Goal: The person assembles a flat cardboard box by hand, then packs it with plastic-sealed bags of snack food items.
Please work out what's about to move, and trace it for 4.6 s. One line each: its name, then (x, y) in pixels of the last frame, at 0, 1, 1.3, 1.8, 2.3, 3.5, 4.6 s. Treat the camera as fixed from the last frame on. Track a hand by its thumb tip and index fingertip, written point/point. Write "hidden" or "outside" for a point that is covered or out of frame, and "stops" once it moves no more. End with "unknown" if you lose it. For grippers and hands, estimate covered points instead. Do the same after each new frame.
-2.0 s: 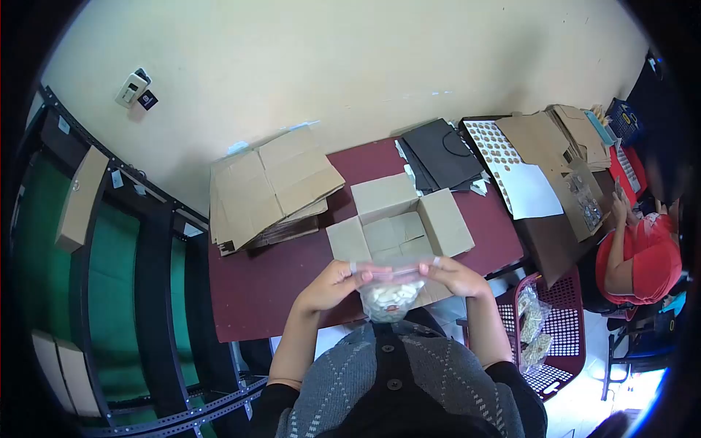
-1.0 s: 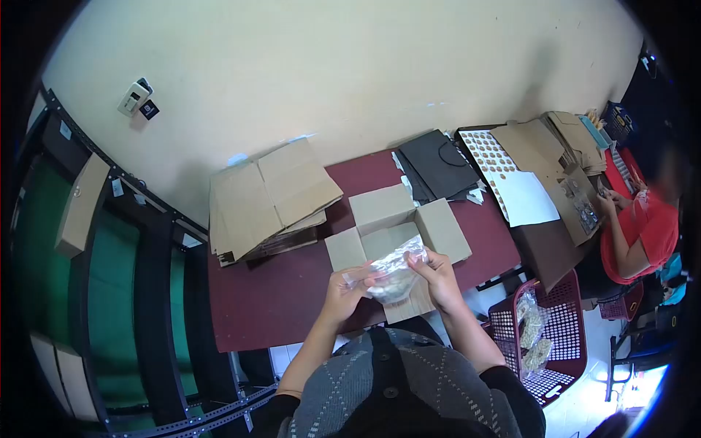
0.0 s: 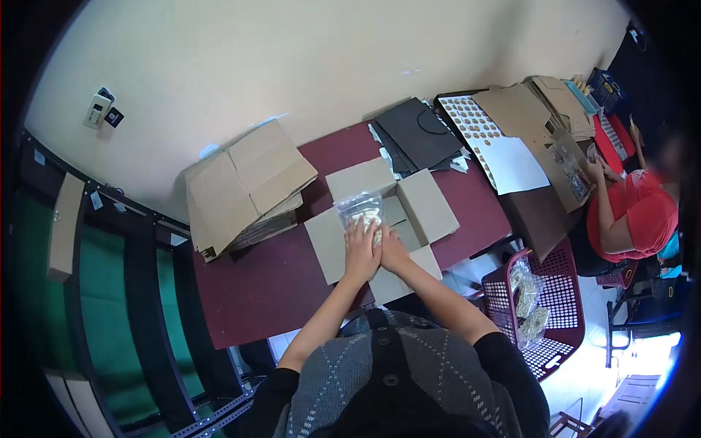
clear zip bag of white snacks: hidden (527, 294) (527, 294) (526, 294) (534, 290) (466, 261) (351, 219)
left hand: (377, 241)/(367, 217) (435, 242)/(430, 219) (529, 302)/(536, 297) (520, 310)/(513, 299) (532, 307)/(516, 294) (460, 268)/(448, 249) (339, 227)/(334, 216)
right hand: (372, 244)/(381, 223) (505, 300)/(507, 287) (534, 330)/(537, 325) (534, 318)/(540, 313) (526, 309)/(540, 305) (475, 260)/(467, 250) (355, 234)/(352, 205)

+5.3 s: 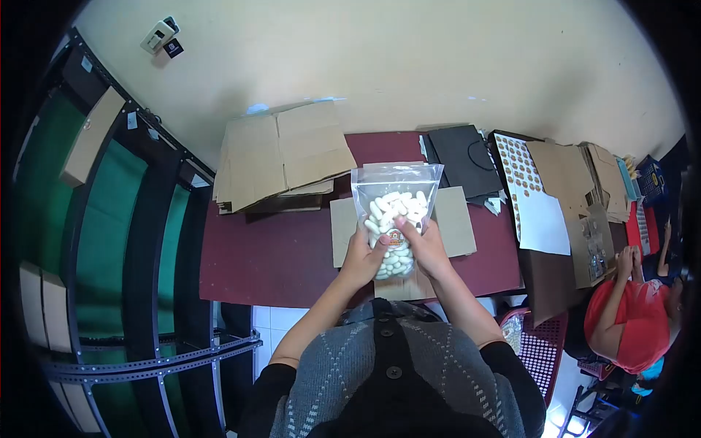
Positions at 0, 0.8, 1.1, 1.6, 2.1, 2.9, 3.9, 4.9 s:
clear zip bag of white snacks: (395, 221) (402, 257) (423, 241) (400, 238) (412, 238) (422, 206) (397, 230) (408, 235)
left hand: (388, 234)/(377, 212) (387, 234)/(395, 233) (352, 216)/(357, 203) (400, 251)/(397, 235) (389, 240)/(400, 235) (381, 189)/(388, 182) (393, 254)/(386, 231) (398, 261)/(393, 229)
right hand: (397, 222)/(394, 213) (432, 218)/(420, 227) (460, 219)/(444, 214) (408, 230)/(424, 218) (443, 230)/(450, 200) (437, 213)/(424, 201) (413, 241)/(417, 227) (428, 269)/(436, 247)

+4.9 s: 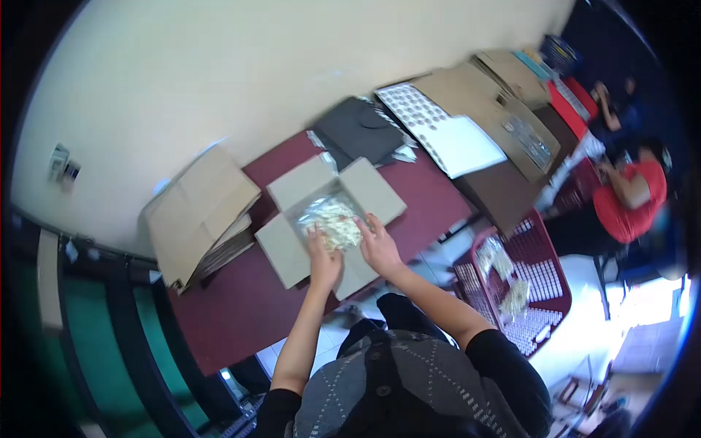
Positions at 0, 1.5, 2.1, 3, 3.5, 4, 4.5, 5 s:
clear zip bag of white snacks: (515, 297) (518, 301) (564, 259) (284, 251) (270, 233) (288, 215) (303, 226) (294, 236)
left hand: (336, 250)/(315, 225) (515, 288)/(521, 290) (533, 263)/(529, 255) (293, 259)/(282, 248) (290, 240)/(273, 239) (310, 230)/(288, 224) (312, 235)/(309, 222) (252, 239)/(259, 216)
right hand: (364, 243)/(357, 220) (495, 319)/(493, 323) (563, 274)/(576, 269) (305, 251)/(301, 236) (299, 228)/(293, 226) (305, 222)/(303, 210) (325, 217)/(327, 217) (333, 201)/(318, 202)

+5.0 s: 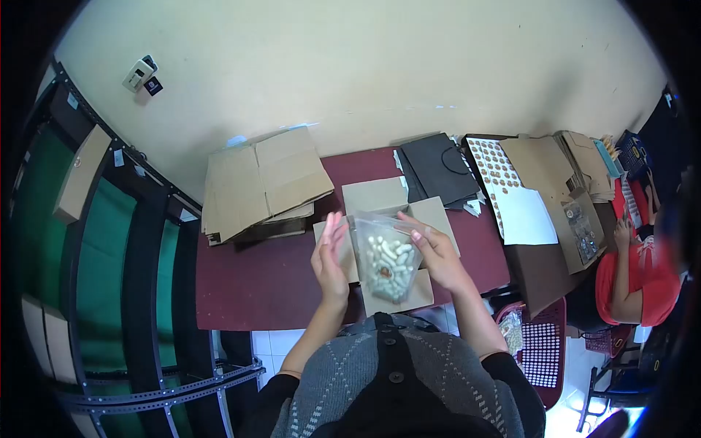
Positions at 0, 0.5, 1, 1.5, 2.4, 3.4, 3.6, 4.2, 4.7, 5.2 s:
clear zip bag of white snacks: (387, 260) (398, 254) (392, 259) (432, 258) (375, 240) (376, 233) (377, 232) (370, 231) stops
left hand: (324, 237)/(337, 217) (395, 274)/(390, 253) (378, 255)/(368, 224) (417, 318)/(411, 256) (359, 240)/(360, 239) (387, 255)/(380, 235) (387, 257)/(380, 236) (407, 261)/(407, 238) (475, 331)/(484, 304) (518, 368)/(529, 362)
right hand: (415, 233)/(398, 228) (398, 254)/(401, 234) (418, 248)/(409, 253) (460, 220)/(449, 226) (419, 240)/(416, 236) (386, 243)/(393, 224) (385, 246)/(393, 224) (415, 257)/(419, 241) (488, 329)/(495, 322) (494, 385)/(488, 384)

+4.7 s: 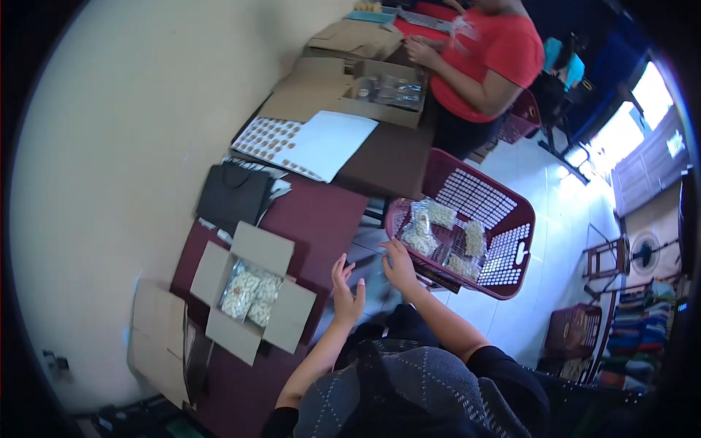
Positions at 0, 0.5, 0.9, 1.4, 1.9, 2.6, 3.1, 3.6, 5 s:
clear zip bag of white snacks: (474, 238) (474, 238) (474, 244) (475, 239) (413, 221) (214, 299) (208, 288) (204, 277) (210, 282)
left hand: (362, 281)/(340, 258) (461, 239)/(464, 224) (474, 244)/(476, 230) (460, 251)/(470, 231) (418, 238)/(415, 230) (213, 312)/(206, 304) (207, 303)/(206, 299) (217, 286)/(195, 287) (214, 276)/(200, 260)
right hand: (385, 257)/(382, 246) (472, 258)/(467, 262) (472, 262)/(471, 268) (492, 223)/(488, 224) (451, 198)/(440, 194) (215, 306)/(214, 284) (210, 287)/(204, 278) (204, 276)/(199, 263) (194, 242)/(192, 213)

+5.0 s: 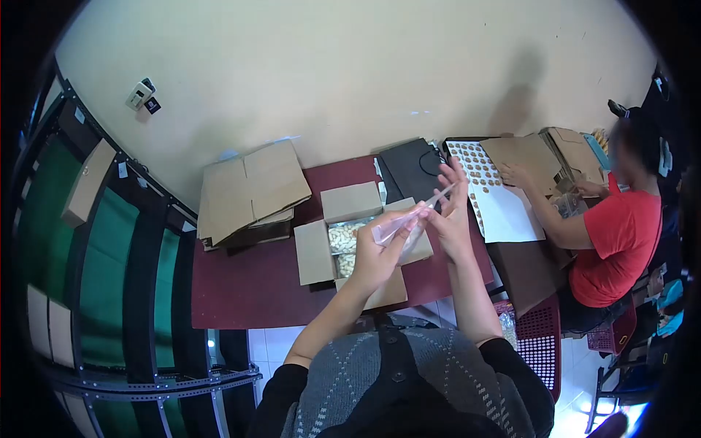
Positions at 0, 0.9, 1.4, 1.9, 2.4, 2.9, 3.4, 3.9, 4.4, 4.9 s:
clear zip bag of white snacks: (404, 226) (410, 240) (390, 240) (355, 255) (359, 257) (363, 255) (361, 256) (357, 256) (374, 252) (374, 252)
left hand: (419, 229)/(416, 206) (386, 302)/(375, 240) (380, 275)/(371, 246) (337, 266)/(326, 253) (342, 267)/(339, 253) (358, 268)/(357, 248) (358, 267)/(354, 249) (307, 273)/(303, 268) (333, 274)/(342, 256) (348, 284)/(347, 263)
right hand: (428, 193)/(441, 174) (442, 202)/(438, 193) (429, 196)/(419, 194) (376, 271)/(376, 253) (372, 272)/(370, 253) (377, 265)/(387, 252) (375, 264)/(380, 247) (363, 277)/(358, 259) (401, 254)/(396, 255) (450, 258)/(444, 251)

